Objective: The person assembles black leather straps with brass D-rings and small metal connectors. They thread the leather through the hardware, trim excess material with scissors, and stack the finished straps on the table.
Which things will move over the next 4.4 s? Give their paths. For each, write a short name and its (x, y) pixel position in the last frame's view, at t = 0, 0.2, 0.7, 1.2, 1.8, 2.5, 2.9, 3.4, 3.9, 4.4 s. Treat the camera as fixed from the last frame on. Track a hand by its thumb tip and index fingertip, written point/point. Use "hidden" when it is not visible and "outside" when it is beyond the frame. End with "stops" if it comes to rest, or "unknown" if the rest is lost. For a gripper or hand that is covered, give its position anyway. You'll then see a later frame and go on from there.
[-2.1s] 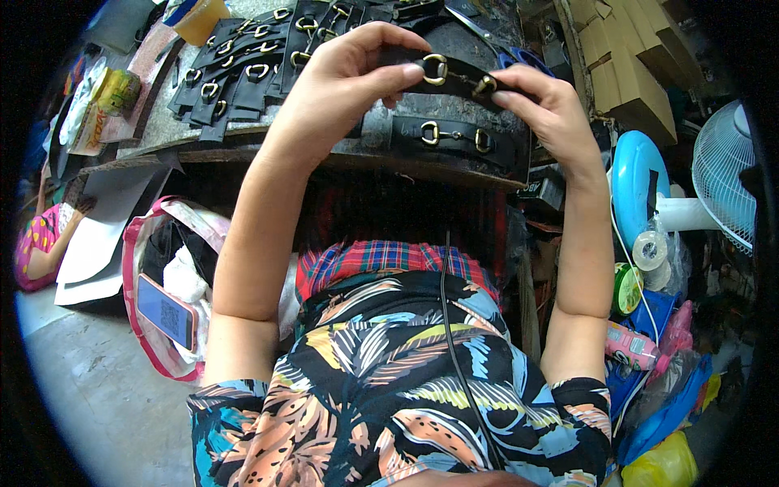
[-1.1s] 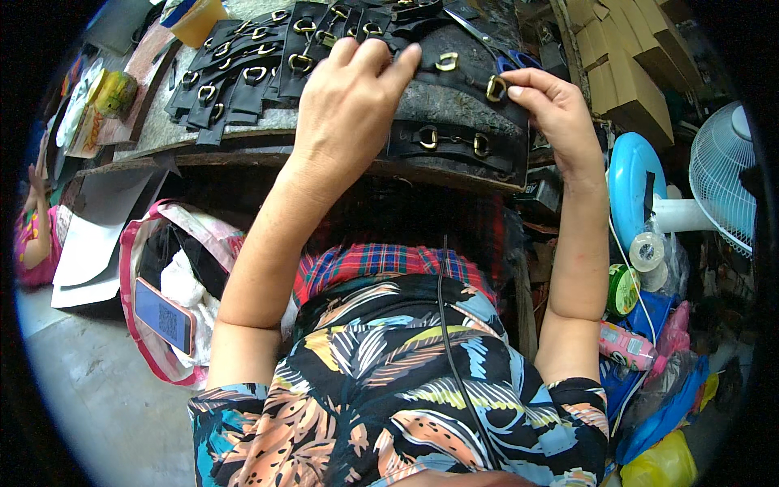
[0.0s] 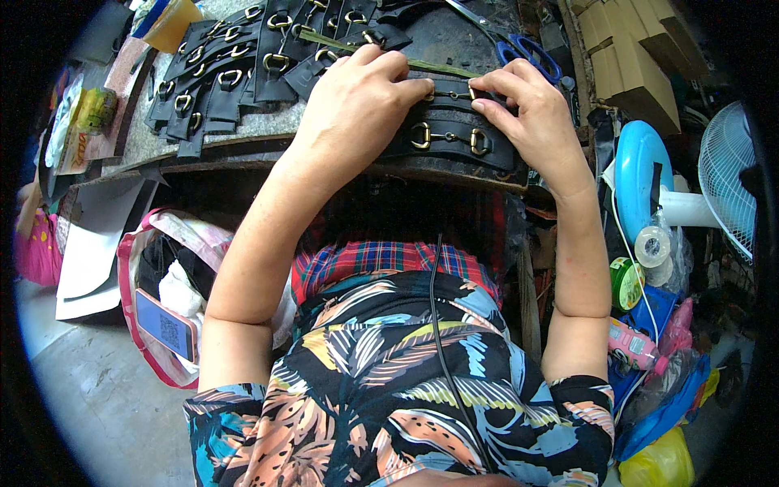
black leather strap with brass horsebit: (453, 94) (450, 93) (452, 94) (451, 92) (452, 98) (454, 108) (453, 107) (462, 104) (445, 132) (464, 138)
left hand: (400, 93)/(425, 75) (349, 55)/(375, 24) (394, 95)/(384, 75) (390, 96)/(399, 80) (369, 94)/(395, 32) (396, 91)/(424, 63) (367, 88)/(396, 55) (384, 87)/(402, 65) (401, 124)/(402, 72) (440, 156)/(455, 107)
right hand: (477, 101)/(478, 82) (503, 96)/(504, 82) (519, 99)/(517, 85) (498, 106)/(504, 87) (509, 93)/(512, 85) (502, 95)/(503, 85) (501, 97)/(502, 88) (510, 97)/(506, 87) (482, 151)/(489, 125) (485, 143)/(465, 114)

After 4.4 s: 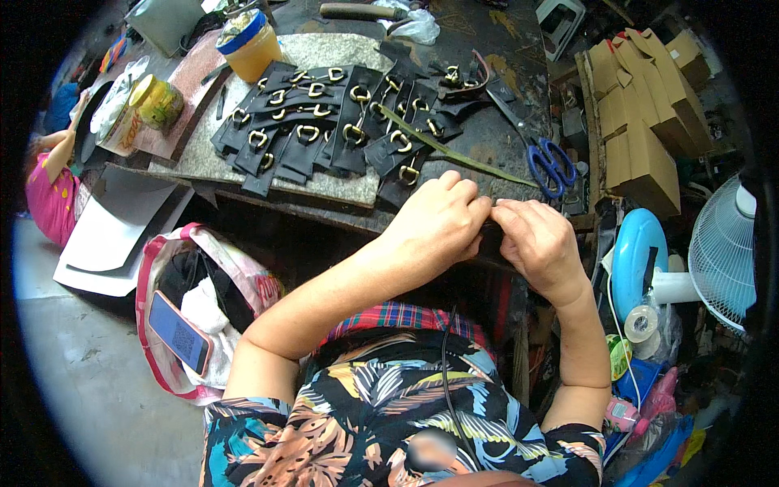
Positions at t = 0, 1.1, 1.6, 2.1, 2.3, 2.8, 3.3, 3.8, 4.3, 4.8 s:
black leather strap with brass horsebit: (491, 226) (448, 140) (451, 141) (452, 123) (438, 123) stops
blue-handled scissors: (528, 140) (548, 109) (534, 97) stops
plain black leather strip: (465, 93) (465, 93) (463, 91) (521, 83) (487, 175) (497, 215) (524, 200) (481, 217) (486, 219) (493, 221)
plain black leather strip: hidden hidden hidden hidden hidden (491, 219) (471, 204) (481, 192) stops
left hand: (468, 239)/(488, 200) (434, 159)/(462, 130) (428, 152)/(457, 125) (425, 127)/(454, 95) (428, 140)/(459, 90) (463, 226)/(474, 209) (455, 225)/(448, 198) (436, 224)/(455, 207) (448, 241)/(458, 220) (443, 240)/(458, 217)
right hand: (506, 233)/(496, 208) (551, 134)/(555, 115) (495, 97)/(471, 67) (519, 105)/(524, 83) (498, 197)/(498, 168) (530, 216)/(525, 198) (550, 229)/(544, 217) (513, 213)/(517, 204) (521, 216)/(530, 202) (542, 216)/(541, 202)

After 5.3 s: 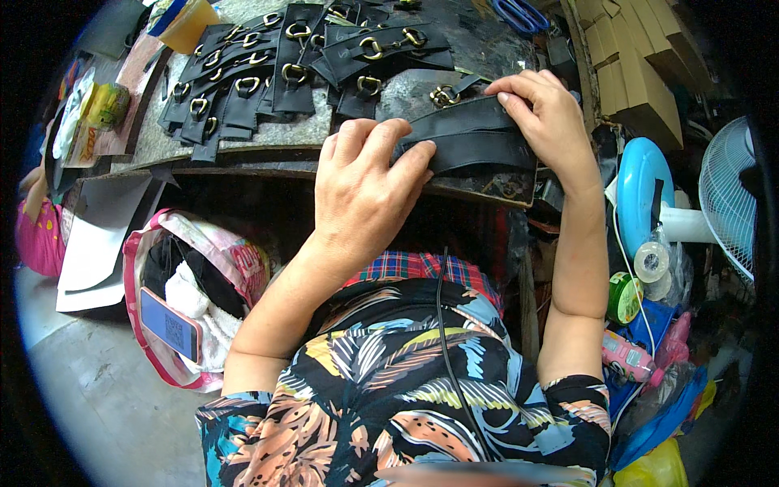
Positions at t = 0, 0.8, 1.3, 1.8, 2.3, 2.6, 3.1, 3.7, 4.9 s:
blue-handled scissors: (502, 6) (502, 6) (502, 6) (502, 6) outside (503, 1) (515, 236) (493, 289) (498, 282)
plain black leather strip: (469, 150) (474, 150) (455, 144) (462, 144) (464, 152) (462, 155) (451, 158) (460, 181) (464, 181)
brass horsebit with leather tabs: (444, 95) (473, 75) stops
left hand: (419, 174)/(427, 150) (427, 172)/(435, 143) (420, 168)/(411, 116) (417, 167)/(406, 128) (416, 164)/(411, 135) (422, 170)/(427, 127) (435, 166)/(437, 137) (438, 174)/(445, 157) (438, 169)/(447, 167)
right hand: (497, 91)/(491, 82) (485, 65)/(482, 43) (495, 163)/(498, 125) (520, 142)/(520, 110) (540, 30)/(541, 18) (520, 23)/(524, 8) (527, 283)/(512, 249) (488, 318)/(491, 299) (484, 316)/(499, 298)

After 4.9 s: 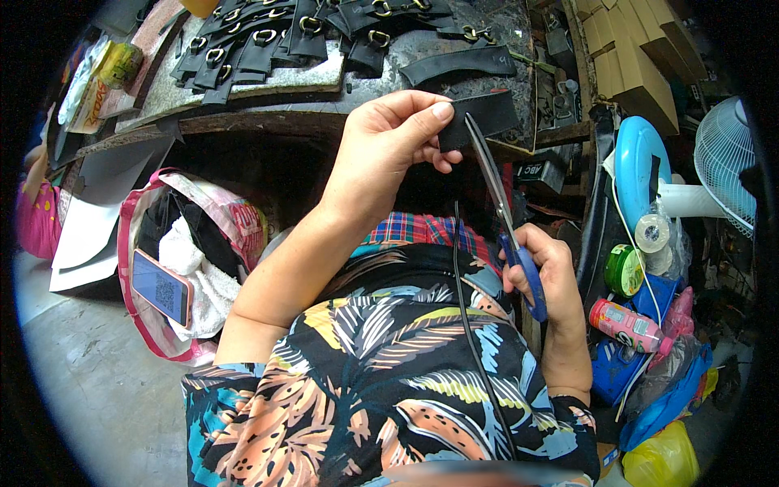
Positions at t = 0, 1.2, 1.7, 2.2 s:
blue-handled scissors: (506, 222) (590, 122) (590, 158) (574, 175)
plain black leather strip: (469, 121) (495, 153) (499, 251) (454, 140)
left hand: (445, 106)/(452, 110) (484, 160)/(480, 154) (495, 252)/(537, 163) (445, 128)/(439, 123)
right hand: (490, 272)/(505, 254) (501, 171)/(531, 140) (508, 243)/(524, 190) (516, 236)/(536, 208)

